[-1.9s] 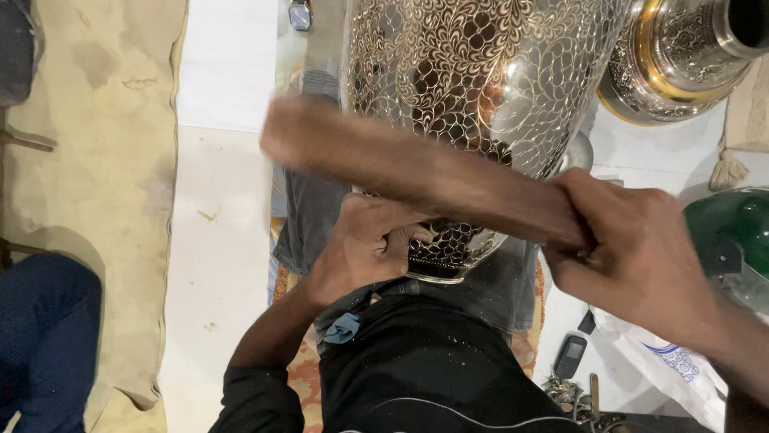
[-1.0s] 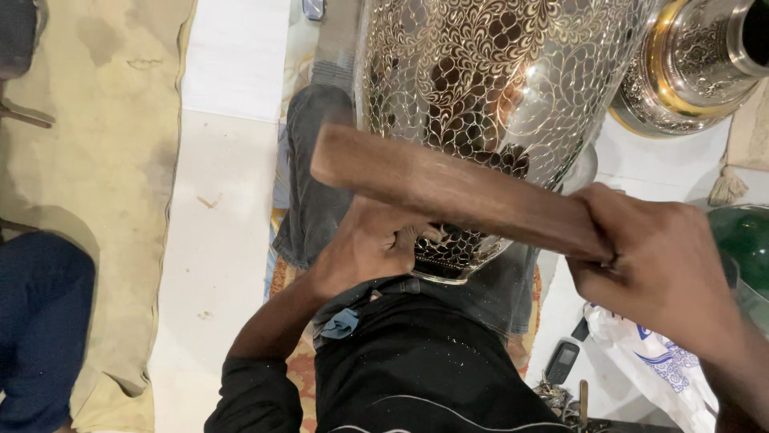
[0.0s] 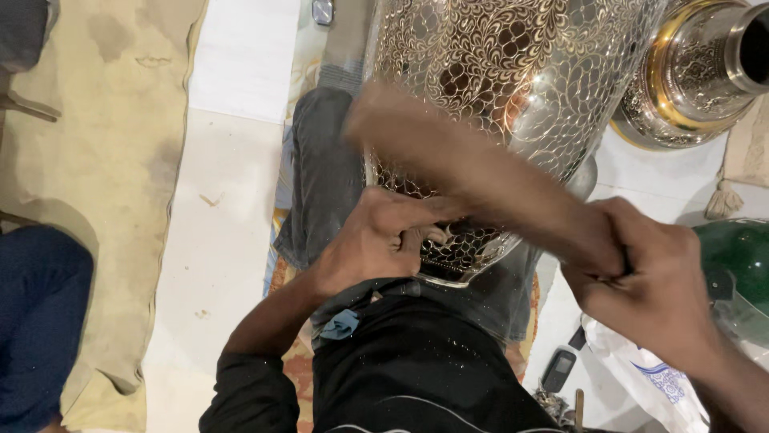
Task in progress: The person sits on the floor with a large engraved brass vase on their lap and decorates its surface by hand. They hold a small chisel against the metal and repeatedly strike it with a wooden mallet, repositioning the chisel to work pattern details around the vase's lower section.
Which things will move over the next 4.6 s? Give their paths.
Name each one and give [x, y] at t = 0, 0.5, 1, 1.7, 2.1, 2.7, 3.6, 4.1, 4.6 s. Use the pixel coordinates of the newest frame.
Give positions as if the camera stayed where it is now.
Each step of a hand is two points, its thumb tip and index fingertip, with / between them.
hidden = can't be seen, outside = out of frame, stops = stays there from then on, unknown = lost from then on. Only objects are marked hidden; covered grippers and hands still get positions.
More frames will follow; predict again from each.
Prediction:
wooden mallet stick: [487, 180] [576, 138] [609, 130] [501, 186] [695, 122] [679, 119] [568, 167] [590, 239] [663, 240]
small metal chisel: hidden [475, 223] [477, 222] [480, 221] [482, 220] [482, 217] [471, 192] [494, 199] [493, 221]
left hand: [416, 230]/[466, 205] [413, 250]/[466, 214] [423, 246]/[471, 208] [422, 220]/[487, 196] [426, 243]/[478, 199] [423, 241]/[482, 199] [443, 193]/[470, 178] [430, 210]/[494, 175] [440, 207]/[509, 208]
right hand: [592, 275]/[590, 229] [563, 258]/[588, 238] [570, 240]/[594, 228] [593, 276]/[590, 242] [578, 246]/[585, 231] [579, 239]/[592, 231] [566, 249]/[596, 241] [529, 276]/[542, 282] [551, 268]/[564, 267]

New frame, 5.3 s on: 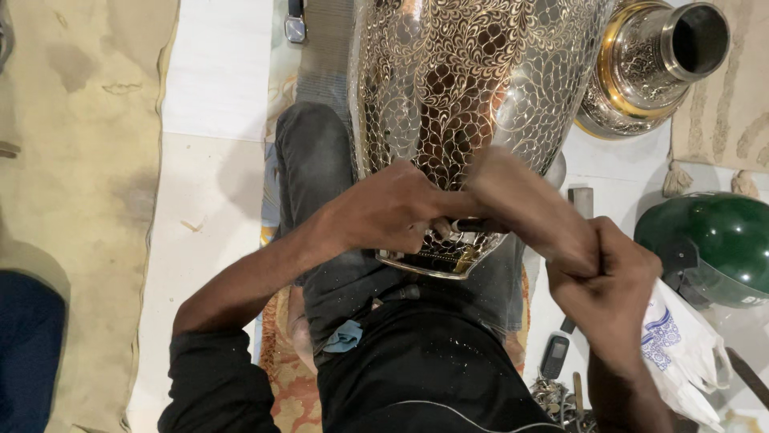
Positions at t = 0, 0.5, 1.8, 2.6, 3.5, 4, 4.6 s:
wooden mallet stick: [535, 213] [678, 272] [605, 240] [536, 269] [380, 161] [377, 199] [378, 188]
small metal chisel: [475, 225] [488, 231] [503, 240] [475, 200] [388, 222] hidden hidden
left hand: [428, 212]/[494, 205] [439, 222]/[503, 215] [452, 220]/[523, 229] [451, 220]/[477, 179] [387, 220]/[391, 202] [374, 225]/[380, 227] [374, 223]/[383, 206]
right hand: [563, 254]/[569, 245] [551, 251]/[572, 250] [558, 258]/[573, 268] [471, 304]/[483, 289] [530, 260]/[494, 172] [521, 255]/[499, 204] [532, 247]/[519, 207]

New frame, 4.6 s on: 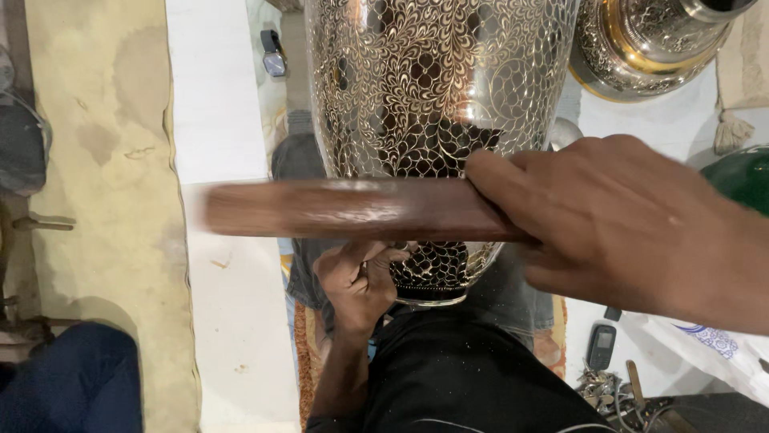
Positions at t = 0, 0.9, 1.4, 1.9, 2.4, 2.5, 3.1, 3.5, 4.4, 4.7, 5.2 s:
wooden mallet stick: [373, 210] [308, 189] [277, 130] [342, 197] [343, 179] [360, 202] [387, 151] [391, 179] [382, 202] [326, 212] [384, 178]
small metal chisel: hidden hidden [401, 232] [402, 241] [397, 230] [396, 228] [390, 217] [405, 232] hidden hidden [409, 229]
left hand: [382, 238]/[385, 222] [387, 237]/[395, 239] [389, 234]/[400, 224] [386, 233]/[396, 227] [387, 227]/[399, 220] [387, 229]/[400, 225] [393, 233]/[399, 214] [387, 234]/[406, 212] [388, 247]/[394, 250] [367, 258]/[380, 253] [377, 250]/[389, 253]
right hand: [541, 248]/[520, 208] [515, 249]/[500, 194] [492, 231]/[489, 173] [511, 244]/[499, 191] [511, 247]/[506, 193] [518, 252]/[506, 198] [515, 241]/[492, 193] [527, 240]/[492, 174] [538, 245]/[529, 209] [516, 258]/[504, 215] [544, 252]/[534, 207]

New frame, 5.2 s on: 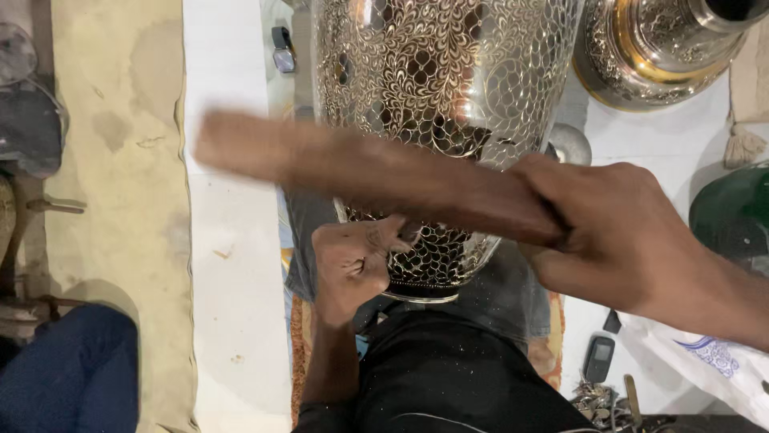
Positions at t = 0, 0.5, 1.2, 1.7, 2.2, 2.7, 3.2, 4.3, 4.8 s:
wooden mallet stick: [384, 177] [400, 193] [521, 195] [487, 165] [450, 170] [436, 198] [513, 157] [439, 196] [436, 200]
small metal chisel: [408, 230] [418, 227] [434, 222] [429, 219] [426, 219] [426, 221] [426, 222] hidden hidden
left hand: [375, 249]/[388, 253] [366, 233]/[391, 228] [399, 225]/[431, 208] [382, 242]/[417, 206] [382, 253]/[417, 203] [381, 250]/[415, 214] [377, 247]/[411, 205] [377, 256]/[409, 222] [381, 236]/[418, 217]
right hand: [540, 258]/[532, 213] [537, 253]/[534, 214] [518, 256]/[537, 248] [546, 244]/[552, 211] [542, 249]/[549, 222] [538, 247]/[543, 219] [526, 247]/[548, 236] [529, 252]/[541, 227] [530, 242]/[537, 212]

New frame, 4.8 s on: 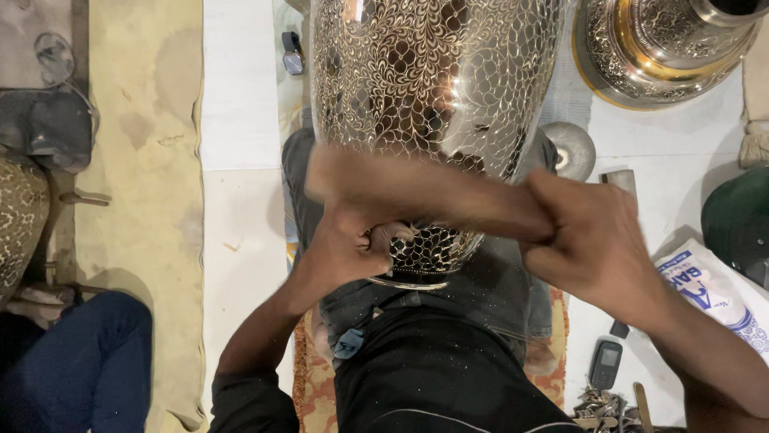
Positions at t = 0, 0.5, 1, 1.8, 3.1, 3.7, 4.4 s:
wooden mallet stick: [435, 195] [455, 152] [463, 139] [464, 150] [428, 188] [421, 202] [478, 147]
left hand: [382, 230]/[417, 212] [376, 241]/[412, 198] [379, 250]/[407, 199] [373, 244]/[405, 201] [379, 253]/[382, 239] [372, 256]/[394, 231] [374, 251]/[399, 212]
right hand: [528, 237]/[535, 207] [528, 234]/[535, 206] [538, 216]/[549, 186] [521, 222]/[527, 193] [528, 237]/[533, 205] [522, 240]/[526, 208] [521, 243]/[519, 214]

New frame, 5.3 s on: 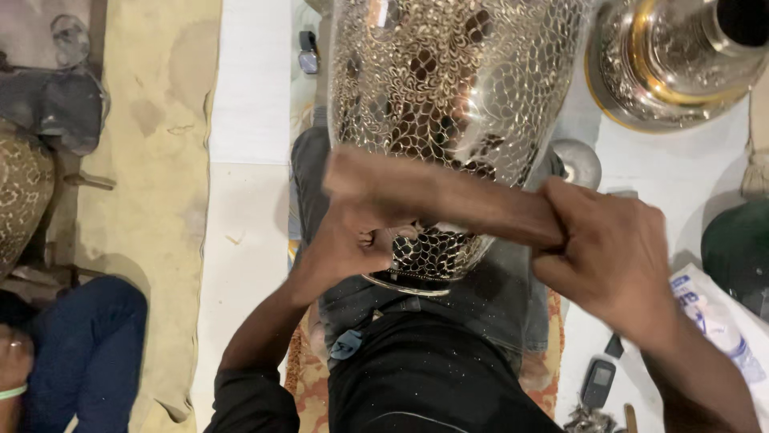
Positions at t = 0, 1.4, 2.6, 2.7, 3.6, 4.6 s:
wooden mallet stick: [447, 198] [487, 166] [453, 164] [624, 69] [465, 158] [567, 166]
small metal chisel: hidden [459, 207] [436, 205] [444, 199] [446, 203] [398, 158]
left hand: [389, 249]/[394, 246] [409, 227]/[455, 188] [400, 235]/[421, 218] [395, 232]/[416, 214] [398, 228]/[400, 230] [401, 192]/[405, 157]
right hand: [551, 252]/[559, 221] [552, 219]/[566, 200] [551, 220]/[549, 192] [531, 199]/[538, 184] [524, 212]/[533, 181] [527, 244]/[540, 235]

